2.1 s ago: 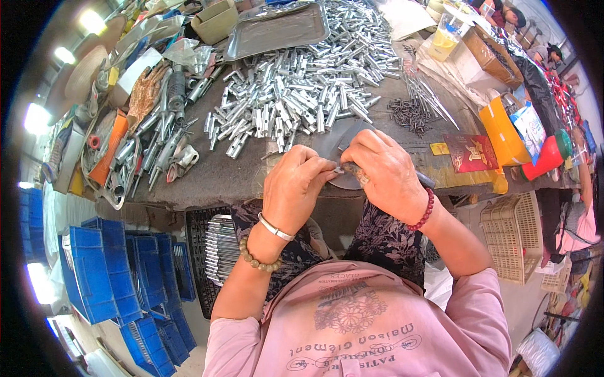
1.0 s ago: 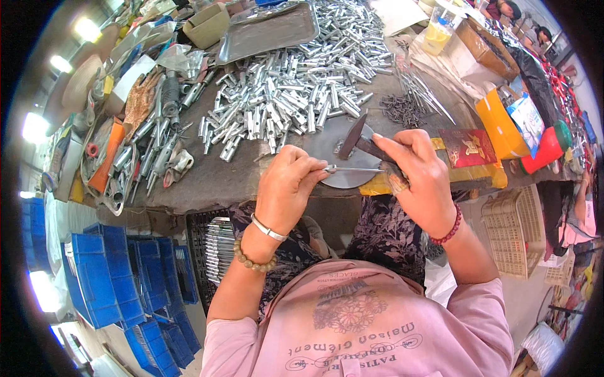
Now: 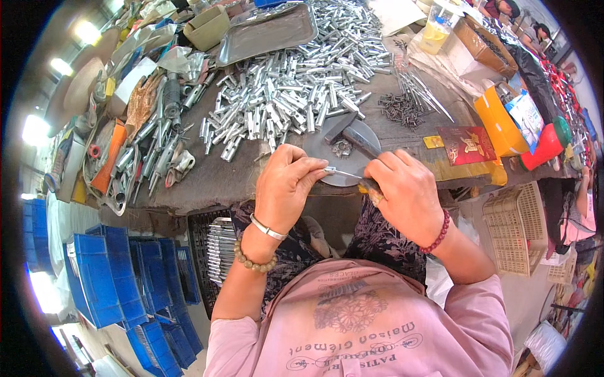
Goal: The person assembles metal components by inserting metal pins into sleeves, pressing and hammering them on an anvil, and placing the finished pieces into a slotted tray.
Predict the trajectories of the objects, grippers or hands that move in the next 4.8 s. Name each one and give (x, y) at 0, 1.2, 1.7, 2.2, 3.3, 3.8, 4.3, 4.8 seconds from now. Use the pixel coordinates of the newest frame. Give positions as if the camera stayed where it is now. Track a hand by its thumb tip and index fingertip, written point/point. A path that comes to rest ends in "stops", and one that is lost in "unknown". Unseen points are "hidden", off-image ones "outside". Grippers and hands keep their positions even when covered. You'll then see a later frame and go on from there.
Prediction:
silver sleeve with attached rod: (338, 172) (274, 207) (225, 261) (217, 232) hidden hidden hidden hidden
silver metal sleeve: hidden hidden hidden hidden hidden (233, 153) (282, 168) (315, 167)
left hand: (320, 174)/(321, 162) (274, 211)/(253, 193) (226, 255)/(216, 255) (219, 230)/(209, 230) (201, 172)/(195, 164) (233, 158)/(227, 148) (276, 166)/(276, 155) (310, 174)/(314, 161)
right hand: (375, 187)/(373, 176) (364, 196)/(349, 173) (368, 189)/(353, 169) (368, 191)/(353, 172) (357, 199)/(344, 186) (415, 176)/(408, 158) (437, 110)/(437, 104) (437, 111)/(437, 105)

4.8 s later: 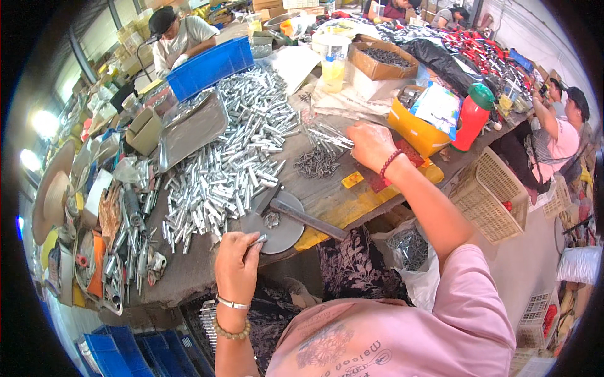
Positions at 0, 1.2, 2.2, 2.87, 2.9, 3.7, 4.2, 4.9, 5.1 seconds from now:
dark-handled hammer: (299, 215) (299, 215) (299, 215) (299, 215) (299, 215) (299, 215) (299, 215) (295, 201) (299, 199)
thin metal rod: (342, 139) (280, 235) (287, 231) (291, 228) (291, 228) (291, 229) (275, 237) (290, 229) (291, 227)
right hand: (354, 145)/(353, 140) (299, 233)/(297, 232) (353, 162)/(344, 158) (341, 156)/(332, 147) (343, 154)/(334, 144) (341, 178)/(336, 170) (283, 234)/(274, 227) (314, 215)/(295, 197) (322, 213)/(298, 191)

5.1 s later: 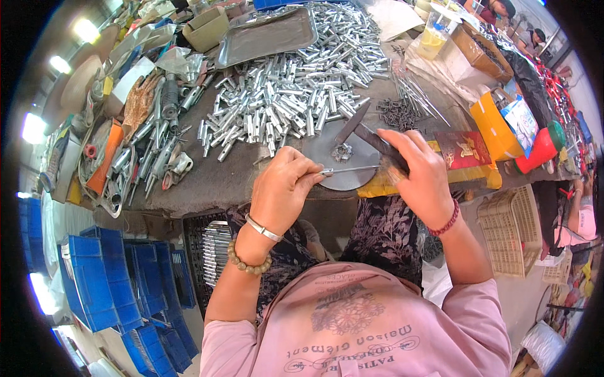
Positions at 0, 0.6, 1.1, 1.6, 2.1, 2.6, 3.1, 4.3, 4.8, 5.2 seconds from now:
dark-handled hammer: (377, 142) (366, 149) stops
silver metal sleeve: (326, 172) (324, 174) (323, 177) (291, 196) (215, 234) (215, 229) (216, 229) hidden hidden hidden
thin metal rod: (356, 169) (346, 170) (341, 202) (316, 223) (237, 243) (230, 231) (232, 232) hidden hidden hidden
left hand: (316, 178)/(316, 169) (314, 179)/(315, 167) (316, 196)/(303, 164) (300, 210)/(281, 184) (218, 242)/(212, 232) (222, 268)/(219, 262) (226, 267)/(224, 260) (175, 228)/(170, 225) (277, 151)/(260, 119) (267, 163)/(260, 135)
right hand: (394, 166)/(382, 134) (383, 180)/(369, 165) (350, 226)/(347, 213) (328, 244)/(318, 229) (250, 248)/(241, 242) (236, 225)/(233, 225) (235, 225)/(237, 225) (302, 242)/(291, 235) (318, 241)/(308, 231) (411, 156)/(406, 142)

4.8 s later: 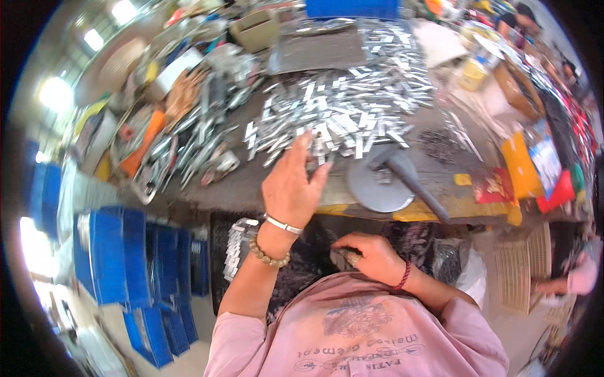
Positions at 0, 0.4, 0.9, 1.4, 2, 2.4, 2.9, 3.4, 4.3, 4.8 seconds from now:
silver metal sleeve: hidden (299, 153) (354, 190) (357, 192) (358, 192) (356, 192) (358, 192) (360, 192) stops
thin metal rod: hidden hidden (454, 139) (373, 193) (370, 191) (383, 192) (384, 191) (386, 190) (368, 191) (375, 192)
left hand: (319, 166)/(306, 134) (308, 176)/(305, 149) (349, 195)/(353, 185) (348, 196)/(352, 185) (351, 196)/(354, 187) (346, 196)/(351, 187) (348, 195)/(353, 185) stops
right hand: (345, 255)/(336, 244) (441, 186)/(438, 173) (456, 154)/(457, 144) (394, 205)/(386, 196) (391, 200)/(382, 190) (445, 167)/(444, 157) (433, 167)/(437, 158) (425, 169)/(427, 159) (380, 194)/(375, 183) (390, 196)/(382, 180)

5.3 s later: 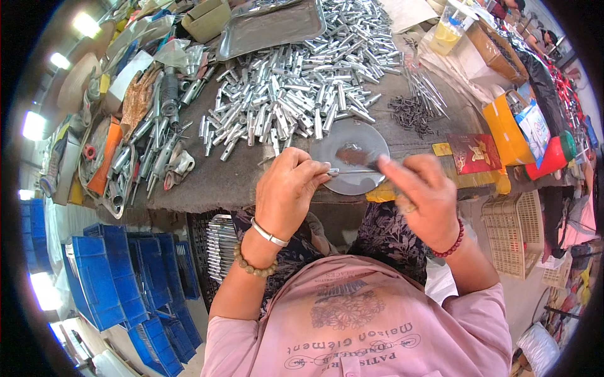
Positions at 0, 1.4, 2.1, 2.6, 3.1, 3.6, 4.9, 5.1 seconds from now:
dark-handled hammer: (372, 162) (380, 148) stops
silver metal sleeve: (332, 172) (333, 177) (265, 206) (214, 248) (212, 239) hidden hidden hidden
thin metal rod: (358, 172) (348, 208) (286, 242) (233, 252) (232, 243) hidden hidden hidden
thin metal rod: hidden hidden hidden hidden hidden hidden (449, 133) (383, 169)
left hand: (321, 178)/(323, 166) (320, 200)/(302, 164) (268, 221)/(243, 203) (222, 245)/(210, 245) (216, 239)/(204, 241) (195, 184)/(190, 175) (320, 174)/(322, 160) (326, 176)/(325, 167)
right hand: (397, 189)/(377, 161) (360, 234)/(347, 219) (367, 216)/(353, 189) (369, 202)/(354, 179) (366, 206)/(352, 187) (363, 216)/(348, 197) (431, 152)/(432, 137) (379, 178)/(376, 169)

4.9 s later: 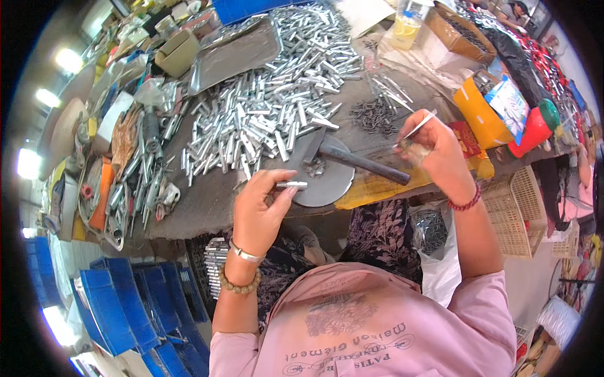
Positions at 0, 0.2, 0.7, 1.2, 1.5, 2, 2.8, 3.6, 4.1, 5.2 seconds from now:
dark-handled hammer: (355, 160) (355, 160) (355, 160) (355, 160) (355, 160) (355, 160) (355, 160) (355, 160) (355, 160) (337, 169)
silver metal sleeve: (292, 185) (299, 185) (305, 187) (306, 189) (302, 192) (304, 190) stops
thin metal rod: (415, 129) (349, 177) (320, 185) (320, 187) (329, 184) (331, 183) (328, 184) (318, 186) (314, 188) (329, 184)
left hand: (291, 190)/(291, 177) (297, 191)/(295, 183) (298, 194)/(296, 183) (300, 195)/(300, 186) (297, 197)/(297, 187) (295, 196)/(296, 187) (299, 195)/(298, 185) (300, 195)/(300, 185) (303, 196)/(298, 188) (299, 193)/(297, 187)
right hand: (400, 151)/(397, 136) (347, 186)/(341, 178) (343, 191)/(333, 182) (339, 187)/(330, 183) (355, 174)/(347, 165) (400, 141)/(391, 133) (345, 165)/(333, 159) (329, 185)/(317, 178) (324, 190)/(316, 181) (367, 196)/(334, 175)

